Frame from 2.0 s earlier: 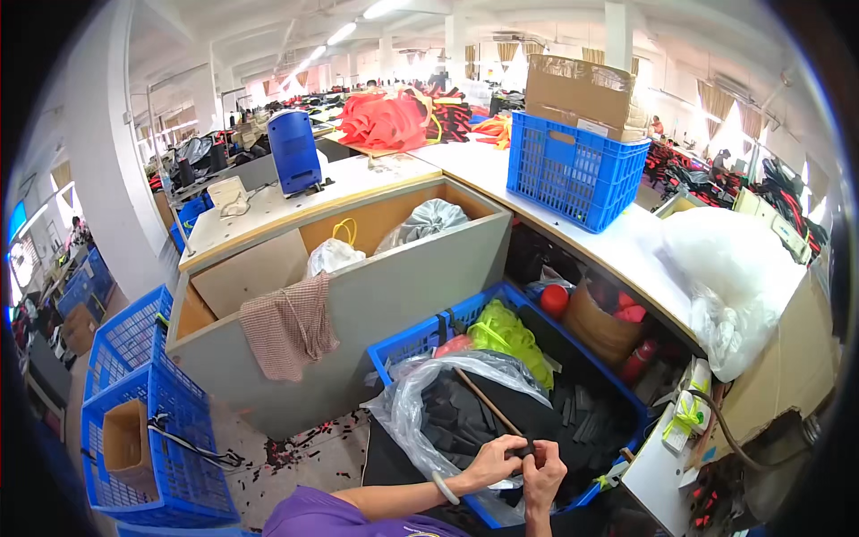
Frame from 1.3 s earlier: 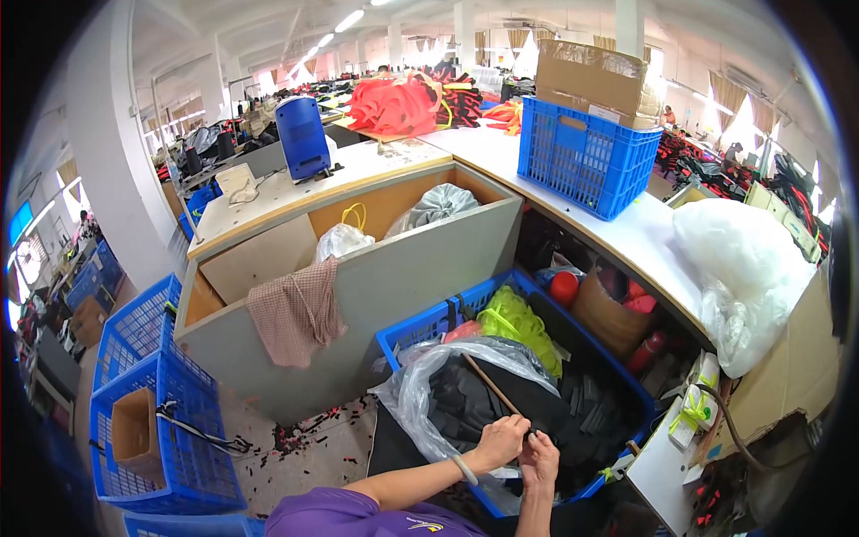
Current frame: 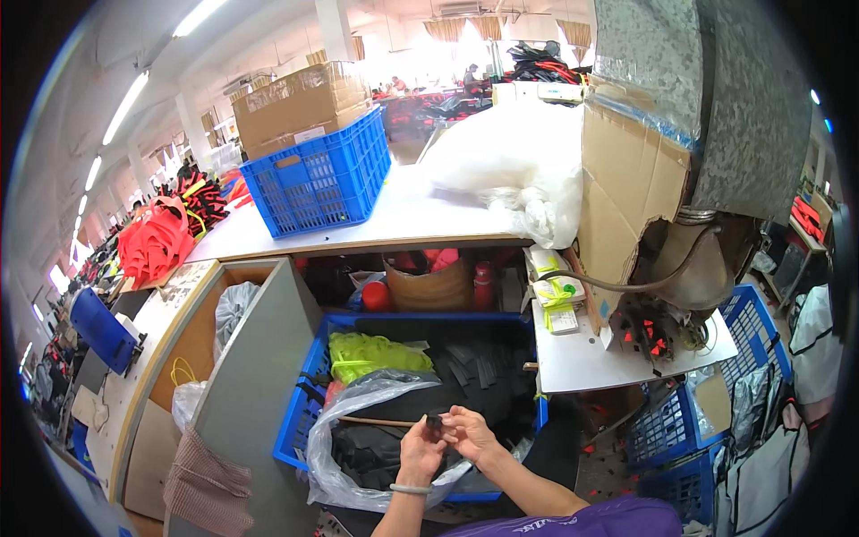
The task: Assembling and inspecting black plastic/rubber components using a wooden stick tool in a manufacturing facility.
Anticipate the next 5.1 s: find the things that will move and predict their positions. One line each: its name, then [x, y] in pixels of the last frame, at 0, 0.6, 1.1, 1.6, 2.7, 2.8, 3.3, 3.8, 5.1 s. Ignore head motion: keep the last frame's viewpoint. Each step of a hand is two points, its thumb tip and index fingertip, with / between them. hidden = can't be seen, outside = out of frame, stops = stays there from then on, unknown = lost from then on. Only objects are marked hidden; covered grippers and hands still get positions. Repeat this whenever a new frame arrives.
short black fabric sleeve: [434, 426] [437, 423] [423, 420] [420, 415] [428, 422] [427, 420] [424, 415] [427, 413] [433, 410]
left hand: [426, 417]/[438, 417] [431, 412]/[432, 430] [416, 407]/[415, 424] [416, 410]/[418, 425] [414, 415]/[413, 424] [418, 413]/[415, 420] [412, 406]/[413, 417] [423, 417]/[419, 407] [426, 423]/[436, 413]
right hand: [449, 420]/[455, 409] [439, 419]/[434, 404] [427, 418]/[431, 402] [430, 410]/[423, 400] [442, 427]/[421, 406] [441, 422]/[427, 406] [436, 421]/[421, 397] [440, 413]/[432, 404] [447, 396]/[448, 390]

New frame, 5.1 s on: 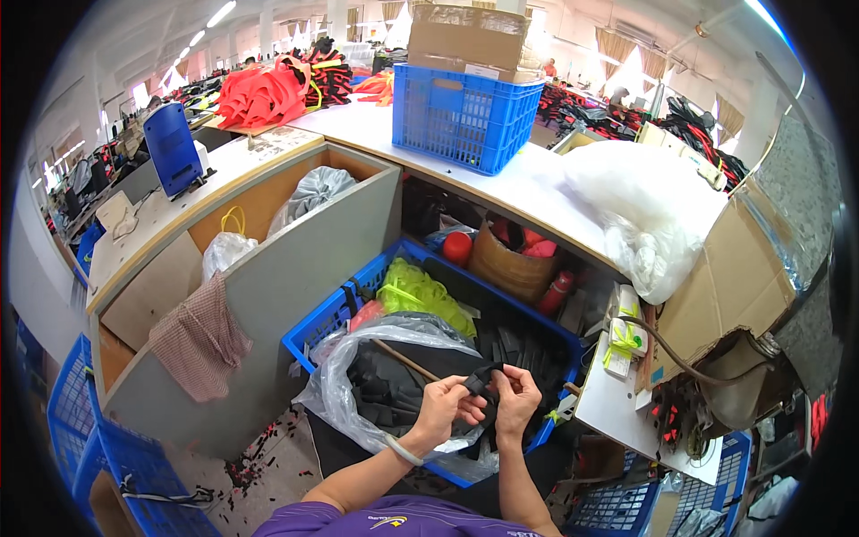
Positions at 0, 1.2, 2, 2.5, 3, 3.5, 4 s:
short black fabric sleeve: [481, 380] [473, 385] [442, 392] [424, 367] [408, 360] [408, 380] [387, 382]
left hand: [469, 389]/[482, 385] [449, 380]/[462, 375] [449, 375]/[454, 369] [420, 336]/[428, 346] [403, 328]/[408, 344] [417, 359]/[414, 372] [376, 346]/[381, 366]
right hand: [499, 373]/[503, 369] [487, 392]/[479, 391] [444, 404]/[449, 402] [423, 377]/[417, 393] [412, 372]/[411, 377] [423, 397]/[413, 384] [385, 409]/[381, 387]

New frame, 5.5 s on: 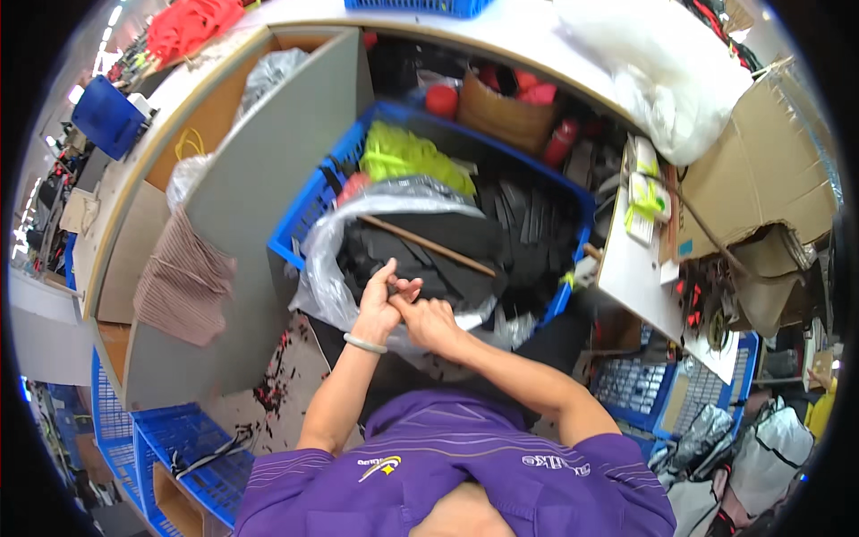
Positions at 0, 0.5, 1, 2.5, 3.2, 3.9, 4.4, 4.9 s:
wooden stick: [428, 244] [429, 243] [432, 270] [340, 257] [367, 244] [375, 185] [414, 248] [430, 248]
short black fabric sleeve: [395, 289] [350, 247] [337, 247] [278, 184] [295, 176] [321, 112] [312, 173] [357, 183]
left hand: [396, 263]/[395, 283] [349, 225]/[357, 225] [316, 219]/[335, 237] [309, 165]/[322, 204] [326, 159]/[358, 197] [450, 246]/[454, 203] [336, 140]/[359, 195] [371, 167]/[410, 209]
right hand: [411, 317]/[398, 304] [458, 258]/[459, 250] [494, 314]/[490, 304] [437, 307]/[426, 286] [451, 280]/[438, 254] [468, 275]/[458, 252] [488, 306]/[483, 279] [489, 313]/[477, 296]

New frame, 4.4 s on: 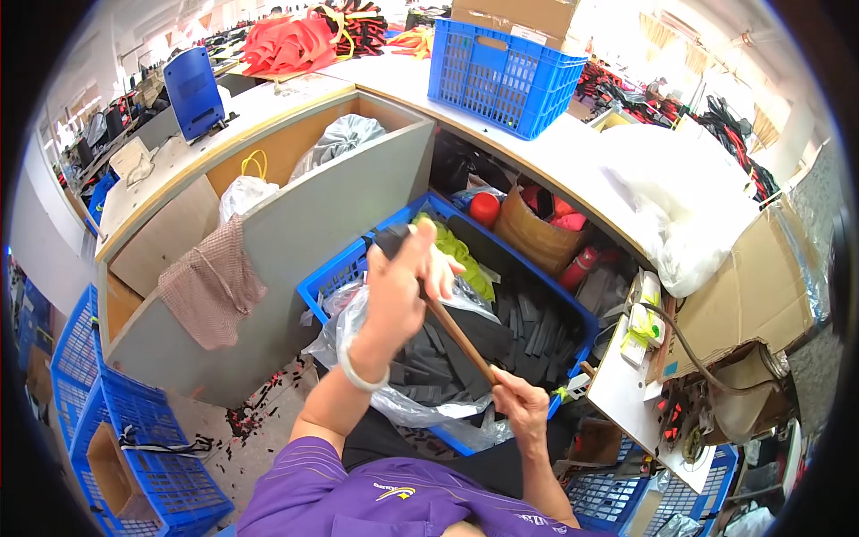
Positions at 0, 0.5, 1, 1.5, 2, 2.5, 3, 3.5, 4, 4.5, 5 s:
wooden stick: [452, 326] [461, 329] [456, 299] [428, 324] [421, 342] [441, 330] stops
short black fabric sleeve: [397, 244] [429, 264] [454, 296] [412, 299] [393, 346] [434, 384] [418, 399] [387, 266] [380, 331] [401, 309] [426, 345]
long black rubber strip: hidden hidden hidden hidden hidden hidden hidden hidden hidden [436, 341] [461, 351]
long black rubber strip: hidden hidden hidden hidden hidden hidden hidden hidden hidden [443, 339] [470, 345]
long black rubber strip: hidden hidden hidden hidden hidden hidden hidden hidden hidden [436, 341] [459, 350]
left hand: [423, 226]/[428, 273] [444, 255]/[462, 295] [445, 278]/[463, 287] [392, 284]/[402, 289] [397, 342]/[396, 339] [434, 362]/[461, 380] [436, 384]/[441, 396] [396, 257]/[398, 260] [386, 315]/[391, 317] [396, 290]/[410, 288] [436, 330]/[445, 335]
right hand: [494, 389]/[495, 366] [494, 394]/[486, 379] [482, 379]/[477, 361] [467, 382]/[465, 364] [453, 368]/[450, 356] [444, 354]/[444, 356] [427, 372]/[427, 376] [441, 327]/[437, 319] [441, 318]/[441, 316] [451, 339]/[449, 327] [482, 347]/[479, 336]

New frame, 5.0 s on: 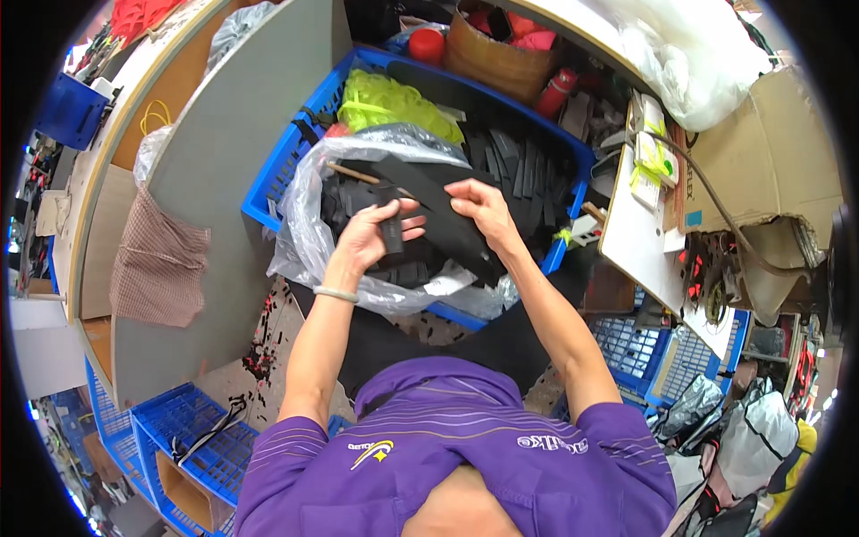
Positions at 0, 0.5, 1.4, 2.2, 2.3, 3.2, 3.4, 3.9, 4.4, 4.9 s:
short black fabric sleeve: [389, 222] [411, 227] [440, 270] [434, 255] [418, 254] [443, 267] [437, 265] [432, 270] [421, 264] [414, 259]
long black rubber strip: [436, 212] [444, 246] [456, 277] hidden hidden [459, 301] [444, 307] [428, 295] [409, 265] [409, 256]
long black rubber strip: [443, 205] [489, 156] [471, 101] stops
left hand: [395, 201]/[409, 203] [412, 213]/[423, 215] [460, 263]/[457, 254] [453, 249]/[451, 242] [438, 242]/[440, 239] [441, 232]/[453, 236] [433, 227]/[436, 229] [426, 224]/[431, 234] [430, 227]/[430, 225] [424, 232]/[436, 236]
right hand: [456, 206]/[449, 193] [526, 200]/[525, 180] [470, 286]/[482, 270] [470, 285]/[485, 274] [467, 283]/[475, 279] [469, 296]/[477, 290] [448, 331]/[458, 301] [437, 335]/[444, 293] [431, 333]/[429, 284] [425, 310]/[430, 283]

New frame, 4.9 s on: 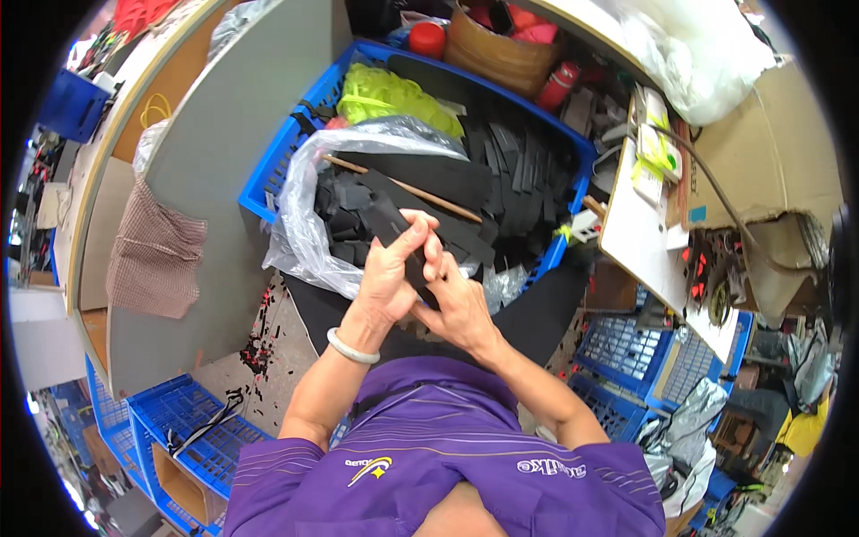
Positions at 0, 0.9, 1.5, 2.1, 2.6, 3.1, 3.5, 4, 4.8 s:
short black fabric sleeve: [407, 248] [450, 284] [447, 271] [454, 294] [457, 277] [526, 177] hidden hidden hidden
long black rubber strip: [407, 248] [466, 276] [466, 262] [459, 269] [459, 272] [524, 183] hidden hidden hidden
left hand: [417, 221]/[430, 225] [488, 301]/[474, 284] [447, 278]/[446, 257] [473, 274]/[491, 290] [461, 289]/[464, 300] [429, 265]/[432, 264] [354, 208]/[353, 203] [352, 202]/[338, 202] [382, 281]/[386, 275]
right hand: [418, 303]/[424, 275] [484, 284]/[502, 272] [496, 245]/[509, 260] [454, 246]/[456, 245] [462, 238]/[461, 242] [530, 168]/[533, 174] [489, 182]/[494, 182] [428, 234]/[431, 225] [411, 270]/[409, 273]

